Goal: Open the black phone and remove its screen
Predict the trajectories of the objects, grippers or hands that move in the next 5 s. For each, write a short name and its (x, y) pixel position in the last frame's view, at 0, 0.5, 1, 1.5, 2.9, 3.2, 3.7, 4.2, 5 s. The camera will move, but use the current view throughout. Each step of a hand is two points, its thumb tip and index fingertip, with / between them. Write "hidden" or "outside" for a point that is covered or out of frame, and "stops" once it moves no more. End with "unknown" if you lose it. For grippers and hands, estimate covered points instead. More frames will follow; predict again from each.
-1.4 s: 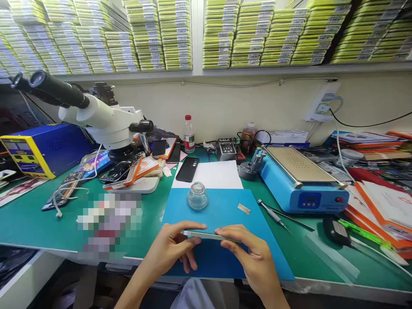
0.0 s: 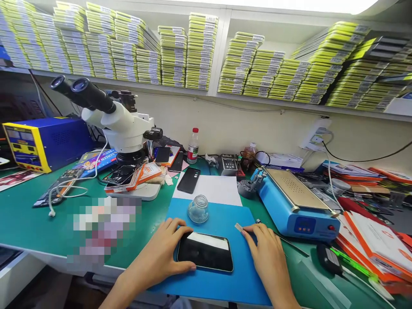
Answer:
black phone with pale frame: (205, 252) (196, 248) (192, 246) (191, 247) (198, 251) (205, 251) (204, 249) (202, 250) (199, 250)
small metal razor blade: (239, 228) (194, 225) (189, 228) (189, 229) (190, 233) (194, 232) (194, 232) (194, 231) hidden
left hand: (192, 264)/(194, 233) (191, 266)/(190, 218) (192, 266)/(189, 210) (192, 267)/(190, 210) (191, 267)/(191, 233) (191, 271)/(193, 230) (185, 275)/(194, 230) (185, 270)/(196, 228) (187, 268)/(194, 228)
right hand: (245, 225)/(243, 229) (199, 222)/(194, 226) (197, 226)/(190, 228) (197, 225)/(192, 231) (195, 229)/(190, 234) (211, 222)/(203, 220) (199, 227)/(196, 230) (198, 227)/(197, 232) (194, 227)/(192, 232)

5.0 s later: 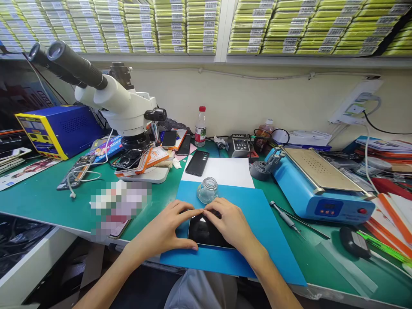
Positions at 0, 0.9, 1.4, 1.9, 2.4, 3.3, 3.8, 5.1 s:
black phone with pale frame: (210, 232) (210, 231) (216, 233) (222, 234) (221, 234) (203, 221) (203, 238) (209, 234)
small metal razor blade: hidden hidden (225, 204) (224, 215) (222, 215) (238, 203) (238, 205) (213, 214)
left hand: (198, 247)/(205, 211) (198, 248)/(203, 210) (196, 247)/(204, 205) (214, 255)/(226, 211) (215, 253)/(223, 210) (194, 190)/(206, 186) (226, 214)/(220, 224) (208, 249)/(211, 210)
right hand: (204, 210)/(203, 214) (205, 207)/(202, 214) (228, 203)/(225, 209) (227, 212)/(225, 218) (228, 213)/(225, 220) (242, 203)/(238, 208) (243, 203)/(239, 209) (219, 212)/(216, 217)

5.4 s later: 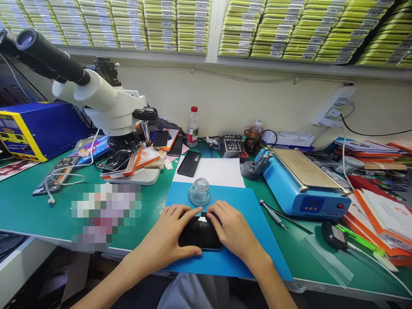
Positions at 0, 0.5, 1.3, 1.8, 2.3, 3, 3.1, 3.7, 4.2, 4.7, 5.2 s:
black phone with pale frame: (200, 234) (199, 233) (200, 234) (200, 234) (196, 235) (202, 226) (204, 223) (195, 243) (199, 233) (201, 229) (202, 228)
small metal razor blade: (204, 215) hidden hidden (203, 213) (234, 212) (239, 213) stops
left hand: (199, 250)/(203, 210) (198, 250)/(204, 211) (197, 249)/(204, 211) (197, 249)/(204, 211) (187, 252)/(197, 211) (192, 228)/(178, 186) (190, 220)/(180, 189) (209, 205)/(213, 228) (185, 254)/(198, 218) (176, 239)/(190, 217) (178, 232)/(188, 218)
right hand: (210, 212)/(207, 218) (207, 213)/(205, 221) (208, 213)/(204, 217) (208, 210)/(204, 217) (239, 207)/(234, 210) (213, 249)/(218, 211) (213, 248)/(221, 211) (218, 258)/(212, 212) (215, 245)/(215, 210) (217, 240)/(218, 208) (217, 241)/(221, 205)

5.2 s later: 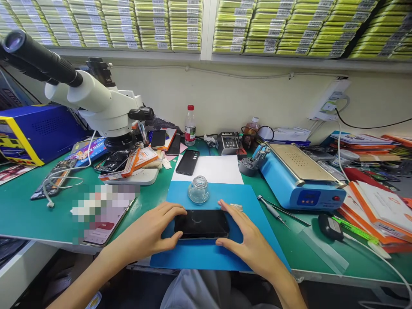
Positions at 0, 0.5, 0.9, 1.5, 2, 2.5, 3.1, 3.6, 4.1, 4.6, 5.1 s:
black phone with pale frame: (202, 225) (200, 223) (201, 220) (202, 222) (202, 222) (204, 217) stops
gray precision screwdriver: (272, 210) (272, 210) (272, 210) (269, 209) (277, 197) (230, 198) (221, 197) (221, 197) (220, 198) (223, 199) (226, 199)
left hand: (178, 230)/(187, 216) (180, 200)/(183, 210) (181, 197)/(181, 204) (171, 192)/(172, 188) (161, 194)/(160, 211) (206, 220)/(209, 222) (204, 218)/(208, 221) (204, 219)/(208, 221) (204, 219)/(207, 221) (202, 216)/(204, 222) (207, 215)/(208, 216)
right hand: (217, 237)/(220, 201) (223, 228)/(228, 197) (221, 231)/(231, 194) (268, 205)/(262, 198) (270, 193)/(268, 192) (226, 202)/(229, 187) (217, 201)/(219, 185) (217, 200)/(219, 185) (215, 201)/(216, 185) (223, 202)/(218, 184) (220, 200)/(225, 183)

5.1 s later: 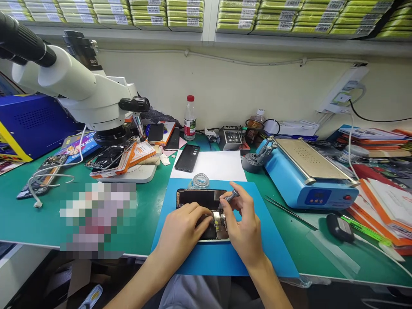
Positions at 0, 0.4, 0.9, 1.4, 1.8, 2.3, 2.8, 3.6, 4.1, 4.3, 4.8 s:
left hand: (209, 216)/(210, 217) (208, 216)/(207, 220) (208, 217)/(207, 219) (208, 216)/(208, 219) (202, 211)/(204, 218) (209, 218)/(207, 221) (209, 219)/(209, 221) (208, 218)/(209, 220) (204, 214)/(207, 219) (203, 213)/(205, 220) (210, 221)/(209, 224)
right hand: (223, 201)/(229, 183) (227, 201)/(235, 183) (223, 199)/(228, 181) (220, 200)/(226, 183) (227, 204)/(224, 184) (223, 201)/(230, 183) (227, 205)/(235, 186) (225, 203)/(228, 186) (231, 210)/(224, 188) (228, 208)/(225, 188) (227, 205)/(234, 187)

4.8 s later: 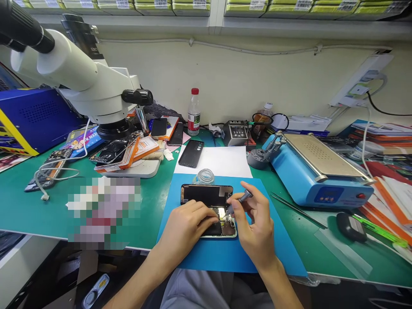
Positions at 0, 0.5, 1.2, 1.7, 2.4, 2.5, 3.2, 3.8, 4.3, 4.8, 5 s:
black phone with pale frame: (209, 215) (208, 215) (208, 214) (208, 214) (209, 214) (208, 214) (199, 213) (200, 214) stops
gray precision screwdriver: (239, 202) (234, 199) (229, 206) (229, 206) (238, 202) (245, 200) (208, 195) (202, 197) (204, 198) (211, 196) (219, 195)
left hand: (216, 217)/(215, 220) (212, 214)/(213, 219) (210, 211)/(212, 217) (213, 212)/(211, 217) (215, 216)/(215, 218) (210, 212)/(211, 216) (183, 200)/(183, 216) (187, 209)/(188, 213) (185, 205)/(189, 213) (194, 210)/(197, 212) (193, 210)/(195, 214)
right hand: (234, 202)/(241, 183) (227, 203)/(231, 184) (233, 208)/(225, 191) (237, 209)/(227, 189) (234, 205)/(242, 185) (240, 203)/(250, 184) (204, 200)/(206, 179) (207, 200)/(199, 181) (211, 202)/(204, 179) (208, 201)/(213, 181) (213, 199)/(220, 179)

